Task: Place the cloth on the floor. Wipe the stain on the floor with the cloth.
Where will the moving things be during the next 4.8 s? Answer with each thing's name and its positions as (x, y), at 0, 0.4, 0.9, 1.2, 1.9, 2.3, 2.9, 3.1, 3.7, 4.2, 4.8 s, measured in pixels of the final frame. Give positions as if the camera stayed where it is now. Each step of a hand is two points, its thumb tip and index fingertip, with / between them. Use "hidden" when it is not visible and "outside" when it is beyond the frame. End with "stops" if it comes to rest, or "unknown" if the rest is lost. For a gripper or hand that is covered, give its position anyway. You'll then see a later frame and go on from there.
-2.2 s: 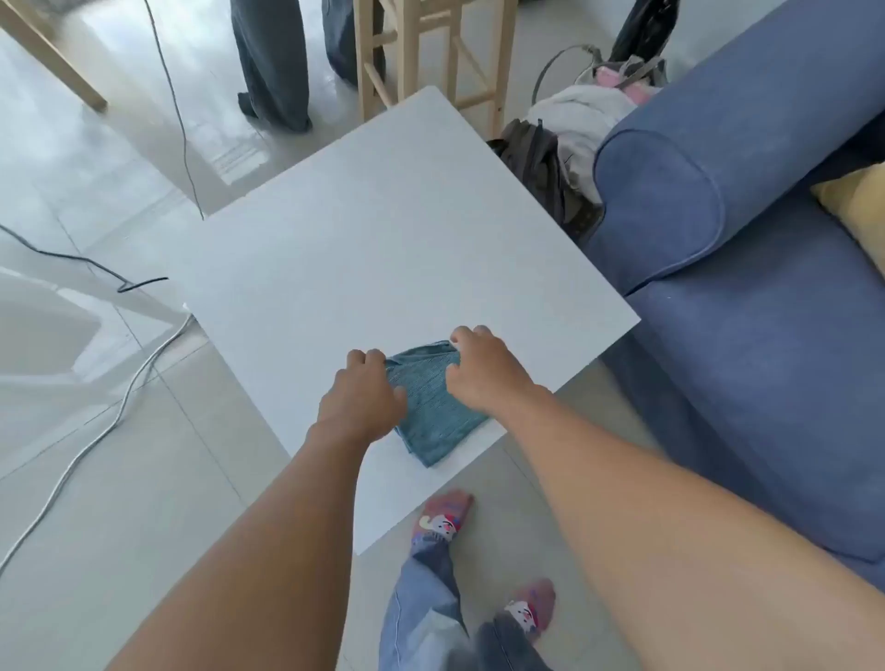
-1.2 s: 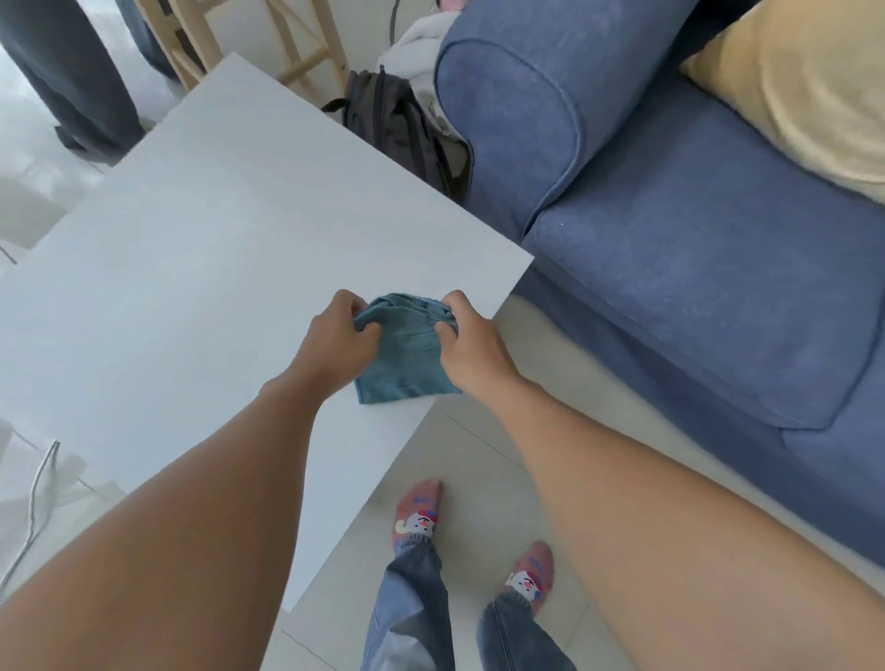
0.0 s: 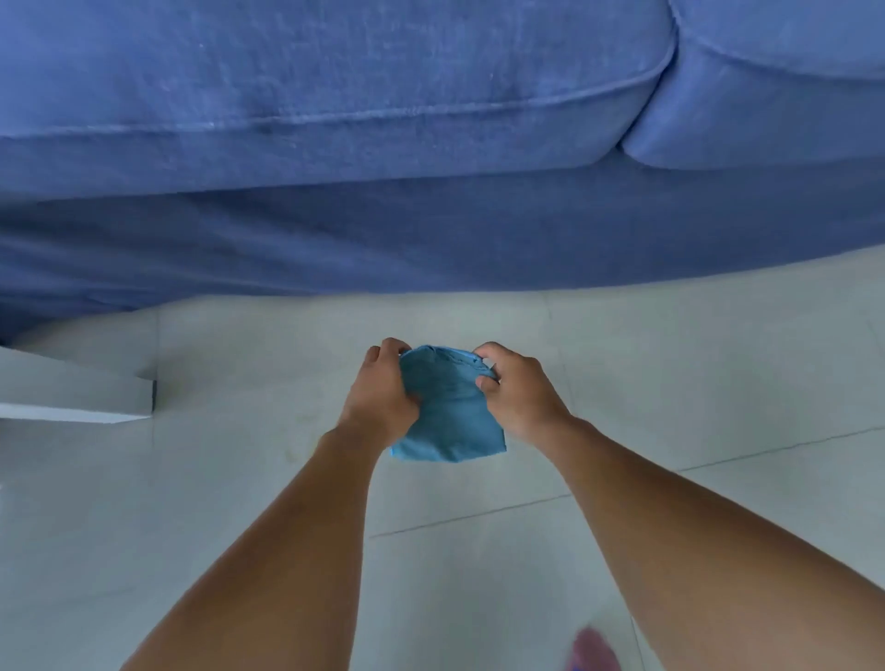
folded teal cloth: (448, 404) (460, 383) (453, 398) (474, 408) (487, 391) (459, 440) (504, 416) (475, 415) (404, 463) (403, 420) (392, 406)
left hand: (406, 393)/(408, 352) (430, 372)/(425, 337) (334, 439)/(307, 417) (339, 506)/(257, 467) (352, 513)/(261, 469) (350, 514)/(259, 469) (352, 512)/(260, 466) (345, 535)/(264, 471) (341, 537)/(264, 474) stops
right hand: (487, 376)/(472, 371) (492, 365)/(483, 360) (445, 405)/(446, 366) (456, 425)/(458, 383) (463, 403)/(479, 364) (443, 461)/(447, 414) (477, 426)/(505, 392) (448, 426)/(472, 388) (378, 489)/(386, 438) (376, 438)/(388, 390) (383, 437)/(360, 388)

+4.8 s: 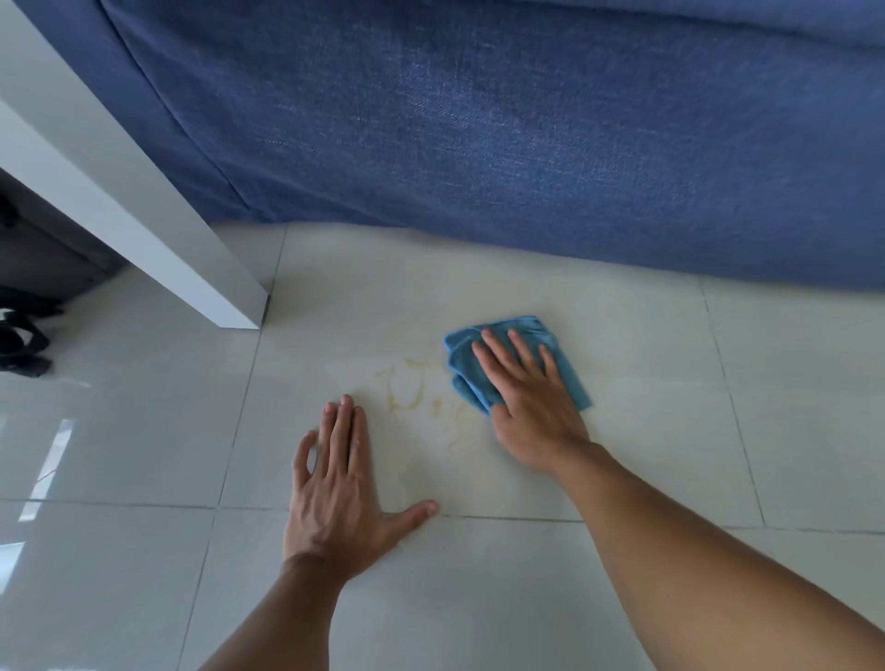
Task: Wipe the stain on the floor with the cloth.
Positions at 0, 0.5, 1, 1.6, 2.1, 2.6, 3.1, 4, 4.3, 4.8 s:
folded teal cloth: (514, 369) (465, 349) (469, 337) (433, 337) (407, 359) (497, 353) (464, 354) (446, 395) (422, 380) (448, 405)
left hand: (433, 502)/(352, 413) (436, 501)/(352, 407) (417, 494)/(322, 418) (415, 492)/(323, 419) (414, 492)/(324, 419) (416, 493)/(323, 419) (417, 494)/(326, 422) (424, 502)/(327, 420) stops
right hand: (501, 402)/(478, 344) (453, 379)/(427, 327) (454, 355)/(424, 304) (430, 372)/(380, 326) (431, 379)/(360, 374) (511, 377)/(451, 359) (471, 377)/(409, 353) (428, 423)/(408, 373) (388, 411)/(382, 355) (423, 434)/(406, 385)

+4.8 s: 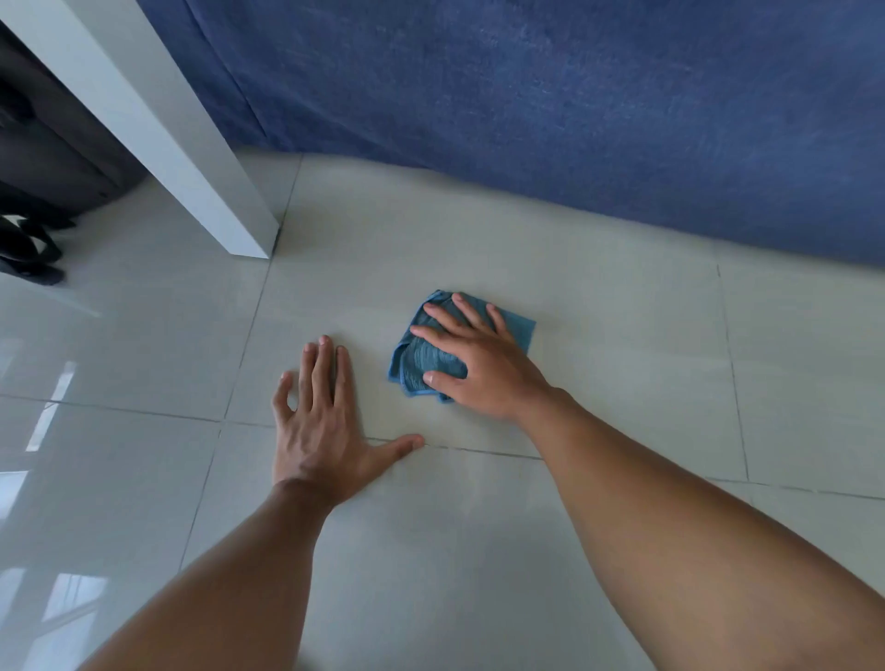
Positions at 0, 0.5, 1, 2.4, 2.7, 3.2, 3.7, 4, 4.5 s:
folded teal cloth: (454, 344) (521, 384) (546, 339) (459, 363) (554, 370) (497, 319) (479, 355) (430, 360) (525, 356)
right hand: (427, 370)/(414, 322) (481, 416)/(479, 358) (504, 335)/(524, 292) (424, 389)/(428, 334) (512, 382)/(531, 333) (453, 338)/(468, 287) (450, 400)/(437, 335) (399, 392)/(383, 343) (492, 361)/(499, 317)

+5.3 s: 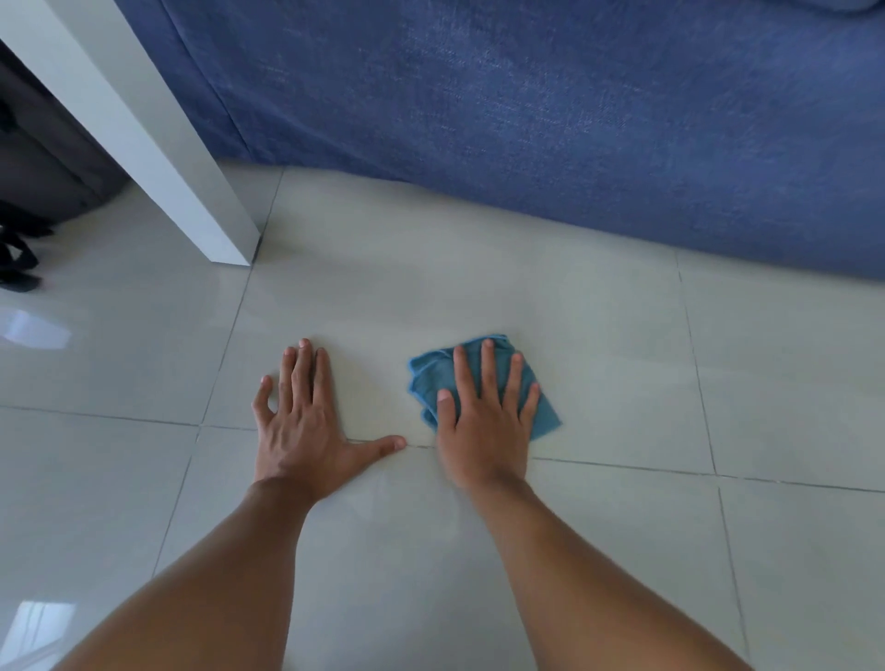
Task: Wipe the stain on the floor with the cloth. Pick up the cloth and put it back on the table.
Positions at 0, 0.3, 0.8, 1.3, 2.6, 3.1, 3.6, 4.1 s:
folded teal cloth: (478, 389) (527, 353) (442, 350) (435, 375) (460, 327) (449, 283) hidden hidden
left hand: (406, 438)/(312, 350) (406, 434)/(311, 348) (405, 435)/(310, 352) (406, 391)/(338, 347) (436, 314)/(422, 280) (410, 273)/(406, 227) unknown
right hand: (446, 391)/(464, 347) (498, 342)/(525, 309) (409, 364)/(415, 313) (457, 336)/(440, 299) (494, 287)/(489, 295) (501, 273)/(494, 253) unknown

